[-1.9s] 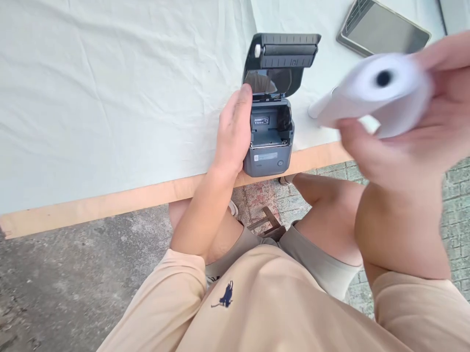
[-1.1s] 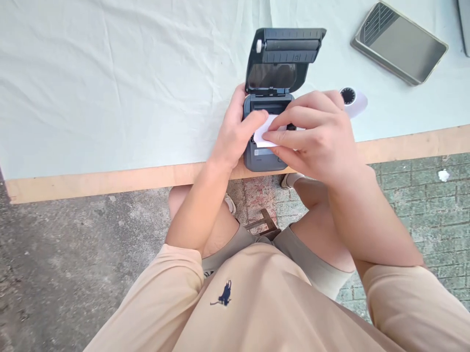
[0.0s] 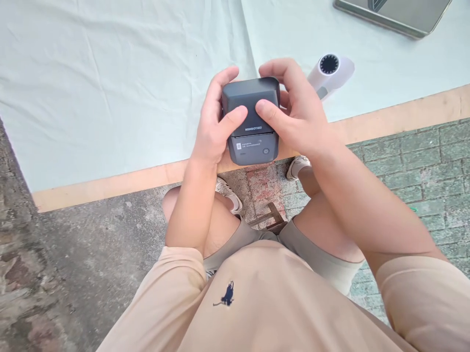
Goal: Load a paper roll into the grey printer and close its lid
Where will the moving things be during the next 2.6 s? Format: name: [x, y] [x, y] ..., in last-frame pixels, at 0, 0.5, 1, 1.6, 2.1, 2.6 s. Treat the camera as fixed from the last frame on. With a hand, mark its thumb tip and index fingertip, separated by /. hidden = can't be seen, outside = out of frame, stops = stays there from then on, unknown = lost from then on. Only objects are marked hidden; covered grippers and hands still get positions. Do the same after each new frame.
grey portable printer with hinged lid: [251, 120] [253, 120] [246, 122] [241, 128] [236, 129] [233, 129]
white paper roll with narrow core: [252, 111] [253, 103] [243, 115] [240, 112] [245, 106] [238, 119]
left hand: [242, 102]/[242, 75] [226, 81]/[236, 73] [202, 64]/[225, 88] [203, 63]/[215, 103] [200, 70]/[213, 104] [187, 65]/[213, 93]
right hand: [260, 106]/[256, 77] [272, 67]/[292, 79] [253, 129]/[246, 120] [245, 106]/[245, 111] [250, 119]/[242, 108] [246, 127]/[250, 137]

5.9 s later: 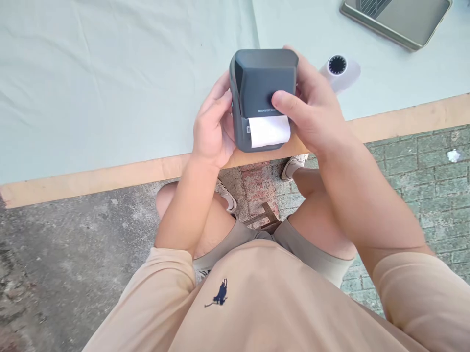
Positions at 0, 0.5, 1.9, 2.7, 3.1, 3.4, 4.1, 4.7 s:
white paper roll with narrow core: [269, 130] [266, 127] [408, 115] [398, 80] stops
white paper roll with wide black core: [339, 72] [339, 72] [339, 72] [328, 77] [313, 53] [271, 73] [260, 89] [268, 97]
left hand: [235, 87]/[248, 73] [236, 84]/[244, 71] [248, 74]/[256, 72] [246, 74]/[253, 73] [246, 75]/[255, 70] [248, 77]/[255, 67] [250, 86]/[240, 60] [263, 115]/[244, 56]
right hand: [272, 96]/[266, 57] [274, 121]/[281, 66] [392, 120]/[409, 100] [315, 95]/[345, 61] [303, 86]/outside [279, 85]/[269, 65] [268, 114]/[271, 115] [317, 82]/[333, 27]

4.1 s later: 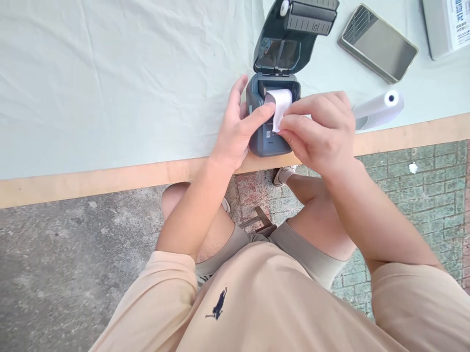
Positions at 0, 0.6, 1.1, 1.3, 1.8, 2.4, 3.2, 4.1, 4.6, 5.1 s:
grey portable printer with hinged lid: [272, 113] [277, 111] [280, 112] [282, 114] [278, 115] [280, 112] [285, 119] [282, 114] stops
white paper roll with wide black core: [279, 106] [282, 112] [283, 138] [283, 140] [279, 139] [277, 136] [281, 120] [356, 86] [327, 96] [340, 92]
left hand: [268, 101]/[257, 76] [278, 128]/[260, 72] [277, 138]/[257, 77] [274, 119]/[263, 78] [264, 106]/[258, 73] [260, 108]/[262, 72] [275, 114]/[273, 84] [266, 110]/[274, 81] [268, 108]/[274, 82] [269, 107]/[274, 81]
right hand: [282, 127]/[282, 128] [330, 106]/[347, 63] [346, 65]/[326, 42] [299, 106]/[299, 71] [289, 124]/[293, 78] [292, 130]/[304, 78] [291, 113]/[276, 102] [341, 101]/[358, 75] [320, 113]/[324, 95] [327, 109]/[356, 71]

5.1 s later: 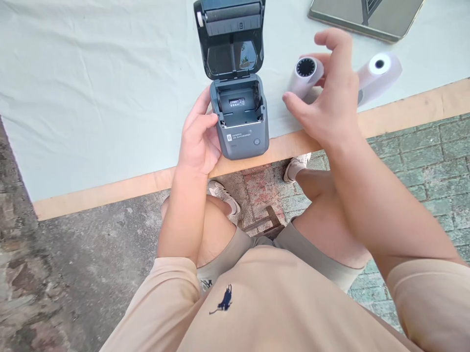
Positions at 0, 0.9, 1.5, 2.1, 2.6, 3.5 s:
white paper roll with narrow core: [377, 76] [314, 65] [232, 105] [238, 103] [236, 104] [239, 119]
white paper roll with wide black core: [304, 76] [284, 77] [272, 78] stops
left hand: [219, 111]/[222, 83] [221, 110]/[222, 81] [218, 111]/[221, 85] [221, 109]/[224, 87] [218, 108]/[219, 85] [239, 136]/[220, 84]
right hand: [295, 97]/[312, 48] [301, 71]/[306, 12] [252, 104]/[249, 112] [253, 107]/[233, 96] [253, 89]/[234, 84] [258, 38]/outside

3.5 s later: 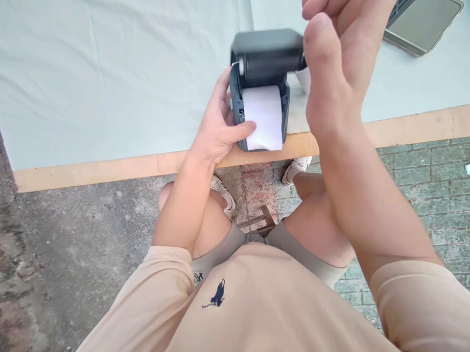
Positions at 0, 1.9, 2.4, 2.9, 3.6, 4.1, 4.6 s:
grey portable printer with hinged lid: [261, 103] [271, 117] [269, 114] [277, 66] [234, 75] [239, 85] [239, 82]
white paper roll with narrow core: [262, 108] [273, 135] [275, 138] [282, 103] [232, 108] [239, 79] outside
right hand: [312, 14]/outside [280, 119]/[286, 76] [279, 114]/[285, 63] [299, 60]/[303, 1] [244, 84]/outside [257, 71]/[246, 63] outside

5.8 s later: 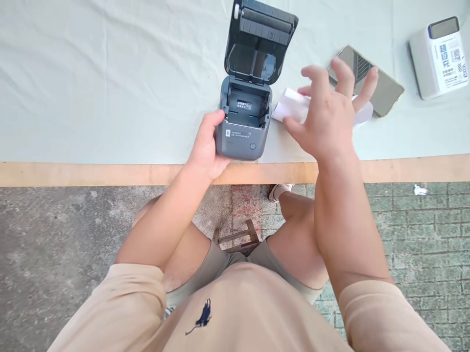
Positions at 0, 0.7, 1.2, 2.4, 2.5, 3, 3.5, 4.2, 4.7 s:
grey portable printer with hinged lid: [245, 116] [243, 117] [243, 122] [250, 123] [241, 121] [244, 121] [249, 123] [249, 130] [241, 124]
white paper roll with wide black core: [293, 106] [302, 81] [254, 103] [247, 145] [238, 146] [244, 147] [242, 149] [256, 134] [288, 115]
left hand: [204, 100]/[238, 114] [214, 108]/[238, 116] [219, 112]/[235, 119] [235, 129]/[242, 107] [220, 111]/[242, 103] [217, 112]/[241, 115] [222, 110]/[239, 120] [239, 122]/[246, 124] [219, 111]/[241, 118]
right hand: [290, 120]/[298, 76] [292, 101]/[296, 83] [259, 119]/[254, 102] [301, 79]/[293, 52] [256, 119]/[261, 80] [250, 128]/[268, 97] unknown

